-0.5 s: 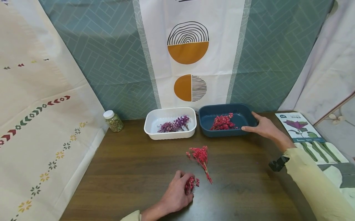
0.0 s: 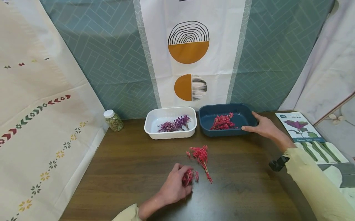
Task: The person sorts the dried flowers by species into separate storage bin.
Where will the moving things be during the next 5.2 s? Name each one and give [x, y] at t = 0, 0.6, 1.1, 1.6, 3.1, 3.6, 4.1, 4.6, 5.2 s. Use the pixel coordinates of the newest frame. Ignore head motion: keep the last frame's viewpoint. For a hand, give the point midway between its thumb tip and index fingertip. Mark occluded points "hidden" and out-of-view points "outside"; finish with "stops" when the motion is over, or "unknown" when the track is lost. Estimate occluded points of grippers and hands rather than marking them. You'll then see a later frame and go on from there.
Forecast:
small pink-red dried flower sprig: [190, 177] [190, 157] [200, 135] [206, 121] [214, 111] [211, 115] [209, 117] stops
left hand: [191, 179] [193, 158] [201, 138] [209, 122] [212, 112] [210, 112] [204, 129] [201, 151] [201, 155]

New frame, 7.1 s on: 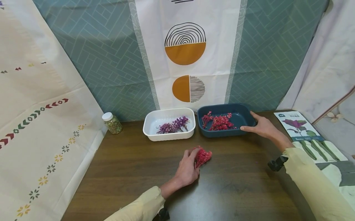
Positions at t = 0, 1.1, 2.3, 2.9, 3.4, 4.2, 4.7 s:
bright red long-stemmed dried flower bunch: [202, 158] [205, 143] [220, 118] [222, 118] stops
left hand: [198, 159] [202, 145] [216, 117] [218, 117] [219, 117] [208, 116] unknown

